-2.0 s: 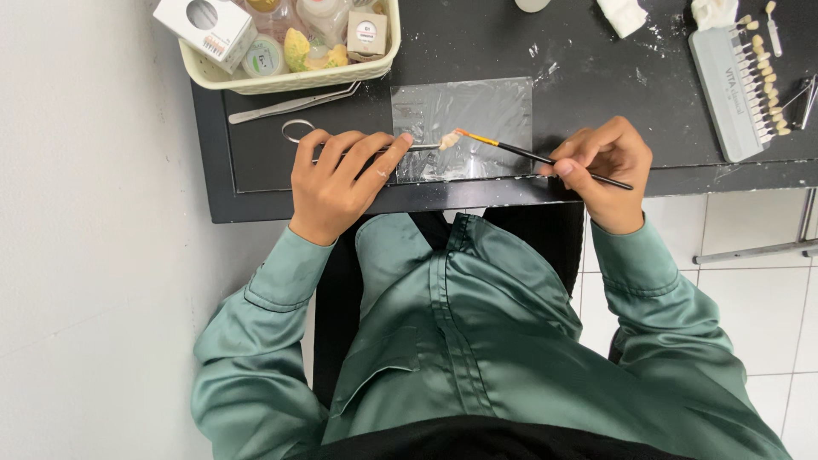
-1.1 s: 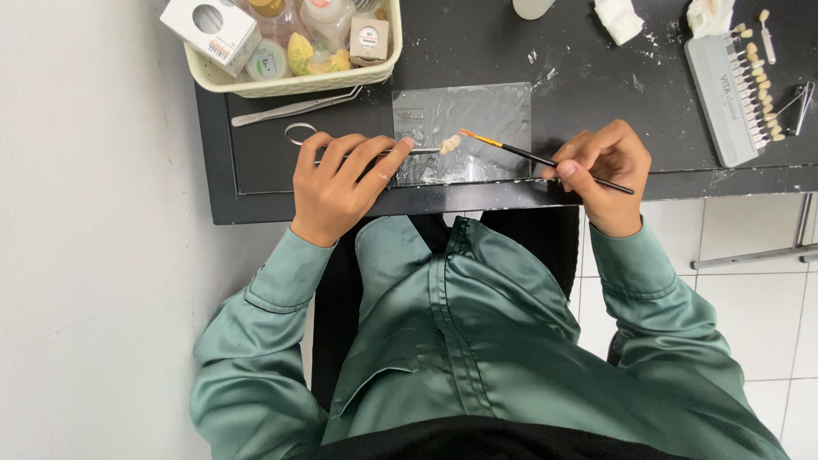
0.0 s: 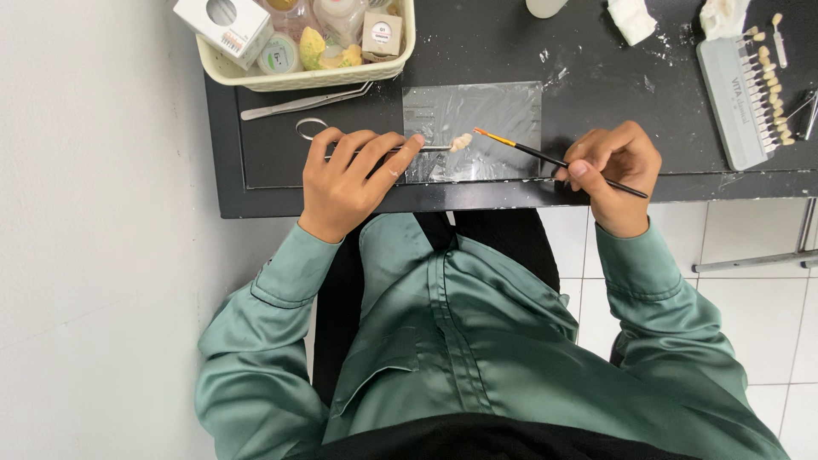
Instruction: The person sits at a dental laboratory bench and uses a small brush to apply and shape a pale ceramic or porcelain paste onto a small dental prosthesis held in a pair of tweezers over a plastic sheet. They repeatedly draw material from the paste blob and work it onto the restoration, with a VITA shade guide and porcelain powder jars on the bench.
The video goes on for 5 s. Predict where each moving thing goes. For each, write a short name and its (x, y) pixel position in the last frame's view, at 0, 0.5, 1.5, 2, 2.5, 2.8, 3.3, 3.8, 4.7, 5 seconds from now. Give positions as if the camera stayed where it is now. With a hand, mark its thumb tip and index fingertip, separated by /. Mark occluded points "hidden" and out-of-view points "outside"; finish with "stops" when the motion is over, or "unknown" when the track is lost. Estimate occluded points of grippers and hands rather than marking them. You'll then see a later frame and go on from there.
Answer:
thin black brush with gold ferrule: (560, 162) (553, 159) (578, 127) (575, 135) stops
ring-handled steel locking forceps: (373, 147) (371, 140) (364, 107) (369, 125) (368, 122) stops
small pale ceramic dental prosthesis: (461, 142) (460, 137) (458, 102) (457, 123) (455, 119) (455, 121) (452, 120) stops
left hand: (402, 156)/(417, 136) (399, 150)/(415, 129) (392, 123)/(410, 98) (397, 141)/(414, 117) (394, 137)/(412, 113) (394, 140)/(412, 116) (388, 137)/(407, 113) stops
right hand: (575, 159)/(599, 164) (570, 158)/(596, 162) (589, 120)/(616, 125) (587, 128)/(611, 135) (588, 121)/(611, 128) (589, 126)/(613, 132) (587, 130)/(611, 137) (587, 132)/(613, 136) (586, 125)/(612, 132) (586, 125)/(613, 132)

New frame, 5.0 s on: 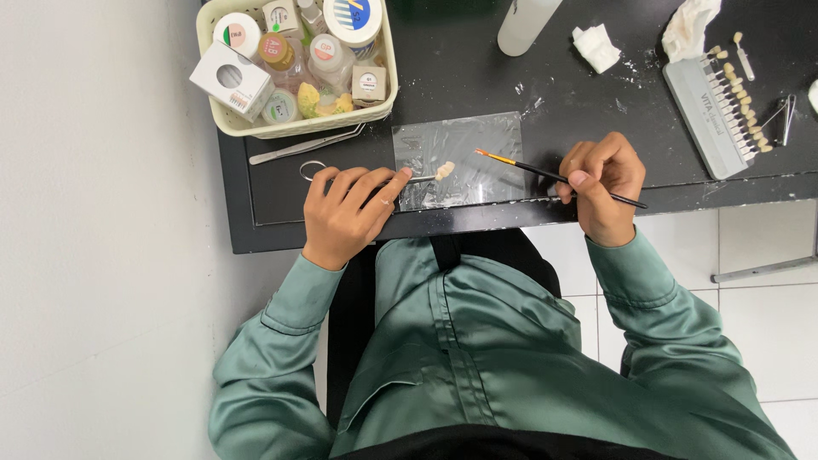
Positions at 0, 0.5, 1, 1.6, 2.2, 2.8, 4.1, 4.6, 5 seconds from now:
thin black brush with gold ferrule: (561, 179) (556, 175) (536, 184) (534, 190) (538, 191) stops
right hand: (572, 170)/(597, 175) (567, 170)/(592, 172) (548, 189)/(573, 185) (545, 195)/(570, 193) stops

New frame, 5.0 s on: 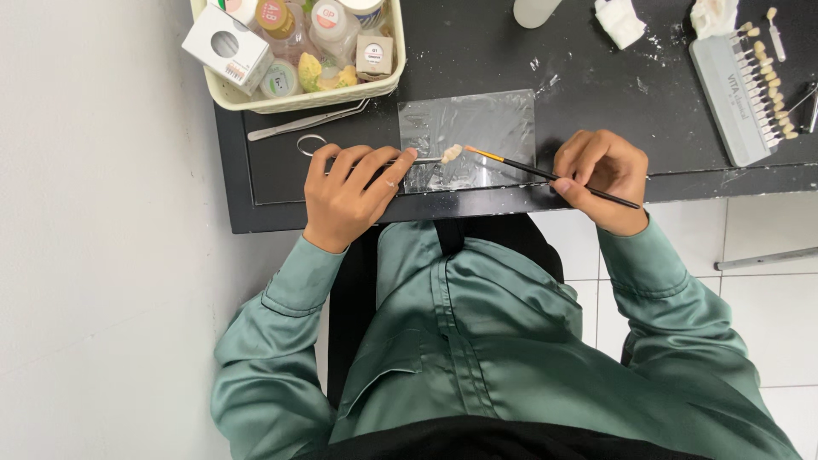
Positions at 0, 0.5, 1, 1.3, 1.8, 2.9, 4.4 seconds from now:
thin black brush with gold ferrule: (552, 178) (545, 174) (554, 174) (546, 171) (545, 170) (566, 155) (559, 164)
right hand: (556, 177)/(584, 177) (553, 179)/(583, 179) (558, 176)/(585, 178) (555, 176)/(584, 174) (558, 177)/(585, 175) (572, 158)/(602, 160) (570, 162)/(596, 165)

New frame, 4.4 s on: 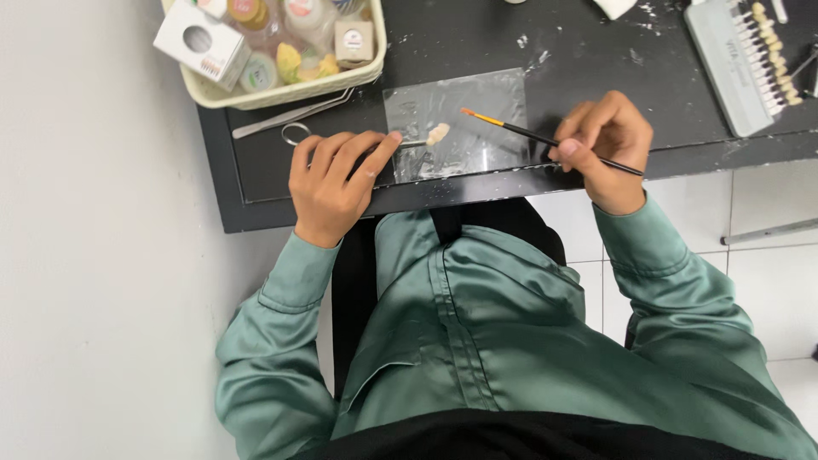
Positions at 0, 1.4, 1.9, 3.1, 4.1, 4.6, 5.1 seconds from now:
thin black brush with gold ferrule: (552, 142) (550, 152) (539, 151) (539, 155) (544, 155) (551, 156) (542, 154)
right hand: (563, 140)/(590, 141) (561, 148)/(589, 152) (553, 150)/(581, 148) stops

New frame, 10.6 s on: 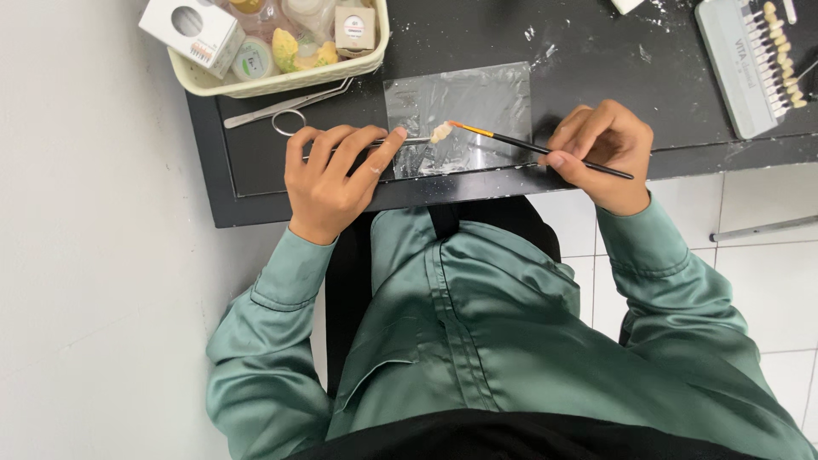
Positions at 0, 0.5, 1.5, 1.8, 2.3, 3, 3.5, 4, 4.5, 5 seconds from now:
thin black brush with gold ferrule: (541, 149) (546, 161) (536, 166) (535, 167) (538, 163) stops
ring-handled steel locking forceps: (351, 141) (350, 153) (343, 162) (343, 164) (347, 158) (346, 156) (345, 158) (346, 160) (349, 154) (350, 154)
small pale ceramic dental prosthesis: (441, 132) (437, 144) (429, 153) (429, 154) (432, 150) (434, 147) (433, 151) (432, 147) (435, 143) (437, 143)
left hand: (378, 144)/(400, 128) (378, 151)/(399, 138) (372, 161)/(392, 147) (373, 162)/(392, 148) (374, 155)/(397, 145) stops
right hand: (553, 152)/(584, 151) (554, 161)/(583, 163) (544, 172)/(571, 170) (543, 172)/(571, 170) (549, 165)/(577, 165) (552, 161)/(580, 161) (554, 163)/(584, 163) (558, 159)/(587, 158) (555, 160)/(588, 157) (549, 159)/(581, 158)

